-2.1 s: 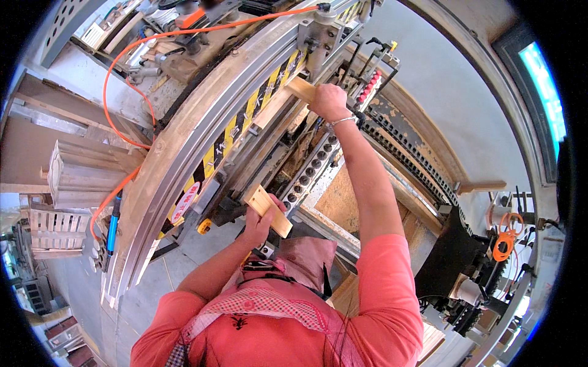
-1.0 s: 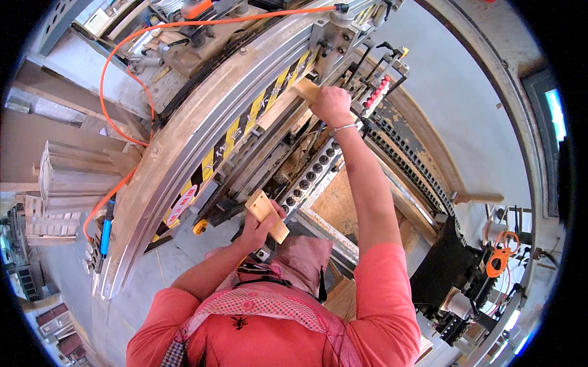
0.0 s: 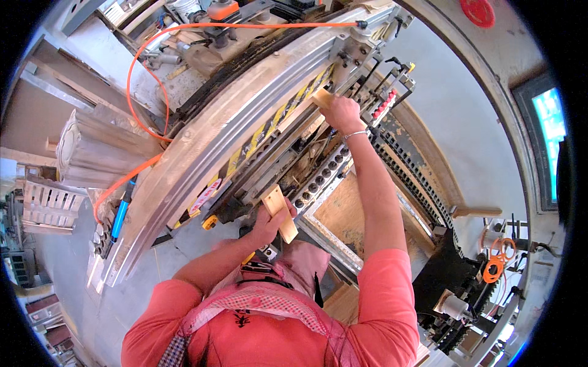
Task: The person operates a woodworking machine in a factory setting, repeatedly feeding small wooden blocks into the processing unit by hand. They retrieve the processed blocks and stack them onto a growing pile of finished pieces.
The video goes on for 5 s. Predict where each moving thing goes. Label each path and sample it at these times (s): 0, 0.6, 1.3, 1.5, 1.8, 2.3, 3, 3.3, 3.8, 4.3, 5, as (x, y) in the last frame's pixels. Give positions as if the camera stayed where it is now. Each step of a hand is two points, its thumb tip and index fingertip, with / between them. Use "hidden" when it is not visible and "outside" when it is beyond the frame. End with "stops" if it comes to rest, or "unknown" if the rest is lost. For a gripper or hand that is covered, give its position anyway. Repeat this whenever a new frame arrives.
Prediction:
small drilled wooden block: (279, 213) (288, 213) (288, 216) (288, 215) (287, 215) (287, 216) (285, 217) (284, 217) (283, 217) (283, 218) (253, 234)
left hand: (285, 210)/(289, 207) (293, 208)/(297, 213) (293, 208)/(297, 216) (293, 208)/(297, 216) (293, 209)/(297, 217) (293, 209)/(297, 216) (291, 210)/(296, 216) (290, 211)/(295, 216) (288, 212)/(294, 216) (288, 212)/(294, 217) (247, 222)/(260, 221)

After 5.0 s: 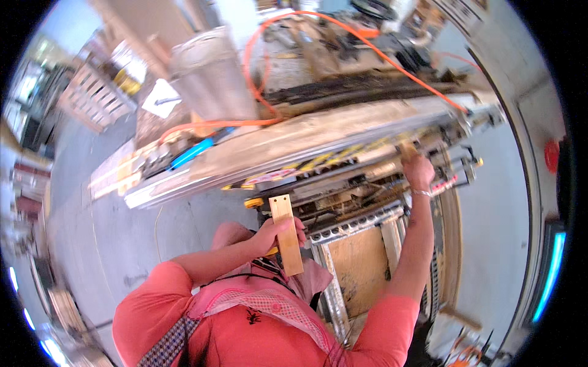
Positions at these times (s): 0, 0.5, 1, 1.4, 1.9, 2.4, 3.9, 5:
small drilled wooden block: (287, 234) (206, 212) (205, 126) (217, 127) (213, 120) hidden hidden hidden
small drilled wooden block: (409, 153) (406, 154) (408, 176) (408, 176) (408, 176) (408, 176) (408, 176) (372, 205)
small drilled wooden block: hidden hidden hidden hidden outside outside (390, 274) (383, 206)
left hand: (290, 221)/(300, 227) (189, 192)/(195, 186) (197, 122)/(201, 120) (206, 122)/(209, 115) (205, 120)/(206, 115) (195, 142)/(197, 136) (284, 259)/(292, 260) (358, 223)/(364, 207)
right hand: (402, 158)/(414, 164) (405, 158)/(419, 158) (383, 233)/(393, 227) (346, 283)/(353, 281) (310, 303)/(320, 304) (285, 321)/(289, 322) (380, 285)/(393, 288) (379, 230)/(391, 217)

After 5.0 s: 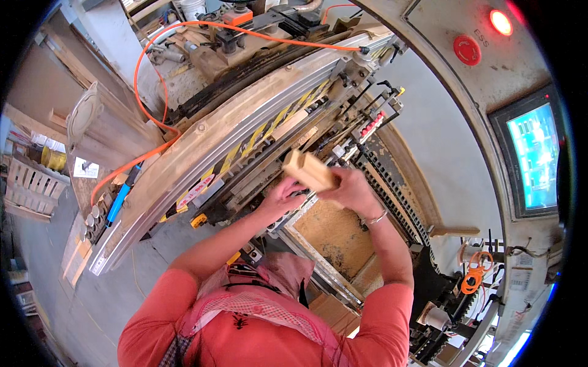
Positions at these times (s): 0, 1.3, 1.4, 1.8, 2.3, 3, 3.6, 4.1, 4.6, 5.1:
small drilled wooden block: (304, 174) (275, 210) (276, 210) (277, 211) (275, 211) (275, 210) (276, 211) (276, 211) (274, 211) (246, 229)
small drilled wooden block: (317, 171) (329, 116) (329, 116) (328, 117) stops
left hand: (301, 196)/(301, 179) (277, 202)/(283, 206) (278, 203)/(284, 205) (277, 204)/(283, 206) (275, 204)/(281, 207) (276, 202)/(283, 204) (278, 203)/(285, 206) (278, 202)/(285, 204) (275, 201)/(285, 203) (242, 221)/(254, 215)
right hand: (323, 194)/(330, 177) (327, 128)/(342, 126) (326, 129)/(341, 125) (330, 130)/(341, 127) (322, 124)/(331, 122) (322, 123)/(334, 121) (324, 123)/(334, 120) (324, 123)/(333, 120) (323, 122)/(334, 119) (324, 120)/(337, 118)

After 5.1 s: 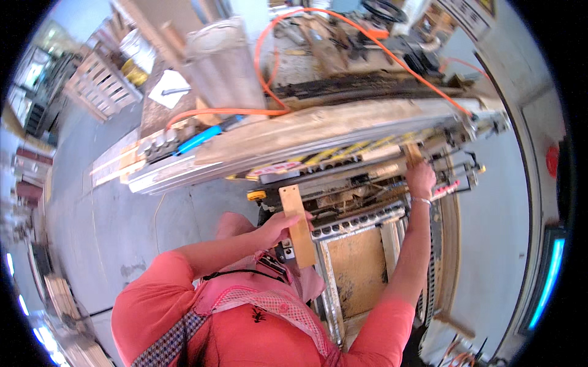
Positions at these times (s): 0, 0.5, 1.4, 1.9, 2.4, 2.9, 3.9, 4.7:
small drilled wooden block: (298, 226) (180, 160) (217, 134) (214, 125) hidden hidden hidden hidden
left hand: (297, 216)/(310, 216) (182, 167)/(187, 162) (213, 132)/(212, 127) (205, 143)/(203, 134) (294, 227)/(299, 214) (305, 234)/(308, 216) stops
right hand: (409, 162)/(420, 166) (415, 165)/(425, 165) (427, 180)/(434, 171) (418, 172)/(427, 169) (409, 167)/(417, 164) (412, 167)/(414, 165) (407, 172)/(412, 169) (407, 169)/(409, 167)

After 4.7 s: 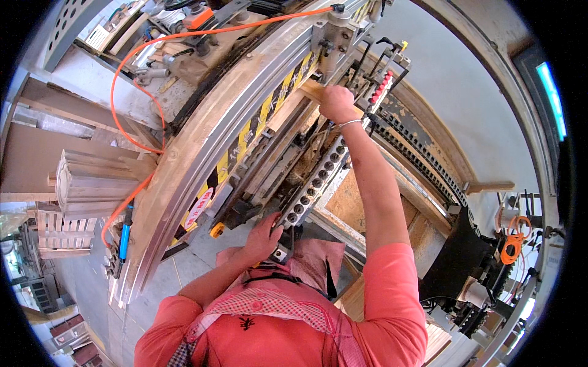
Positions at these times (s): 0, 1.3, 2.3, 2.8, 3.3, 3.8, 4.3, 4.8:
small drilled wooden block: (315, 92) (336, 99) (334, 99) (334, 99) (334, 99) (334, 99) (334, 99) (321, 98)
small plain wooden block: hidden (385, 343) (393, 330) (378, 338) (382, 350) (383, 361) (388, 214) (324, 92)
left hand: (281, 229)/(277, 214) (278, 219)/(276, 204) (282, 205)/(281, 190) (285, 209)/(285, 194) (287, 211)/(284, 193) (285, 212)/(283, 195) (285, 218)/(282, 201) (279, 230)/(274, 214)
right hand: (328, 103)/(329, 100) (324, 123)/(336, 108) (387, 330)/(393, 336) (377, 337)/(379, 337) (389, 347)/(384, 342) (388, 356)/(388, 351) (383, 226)/(399, 218) (332, 108)/(340, 100)

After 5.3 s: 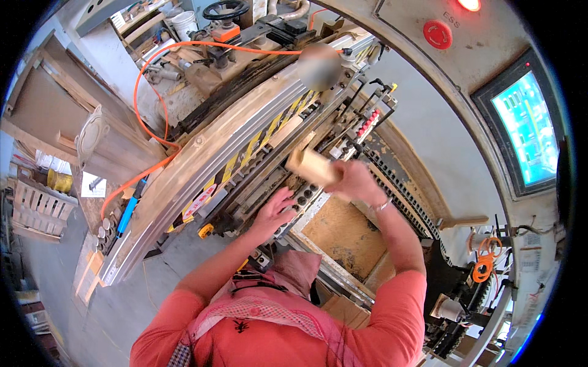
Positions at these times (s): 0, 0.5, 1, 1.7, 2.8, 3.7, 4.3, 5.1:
small drilled wooden block: (308, 172) (270, 213) (273, 219) (272, 219) (273, 219) (273, 219) (273, 220) (278, 218)
small plain wooden block: (319, 166) (329, 130) (317, 124) stops
left hand: (291, 212)/(288, 194) (276, 214)/(280, 202) (276, 217)/(281, 208) (273, 216)/(279, 208) (275, 216)/(280, 208) (276, 218)/(282, 210) (276, 218)/(281, 210) (282, 213)/(290, 212)
right hand: (330, 187)/(334, 172) (336, 150)/(345, 141) (322, 140)/(331, 134) (318, 136)/(329, 132) (317, 131)/(323, 130) (315, 130)/(324, 126) (313, 129)/(323, 128) (317, 130)/(328, 125)

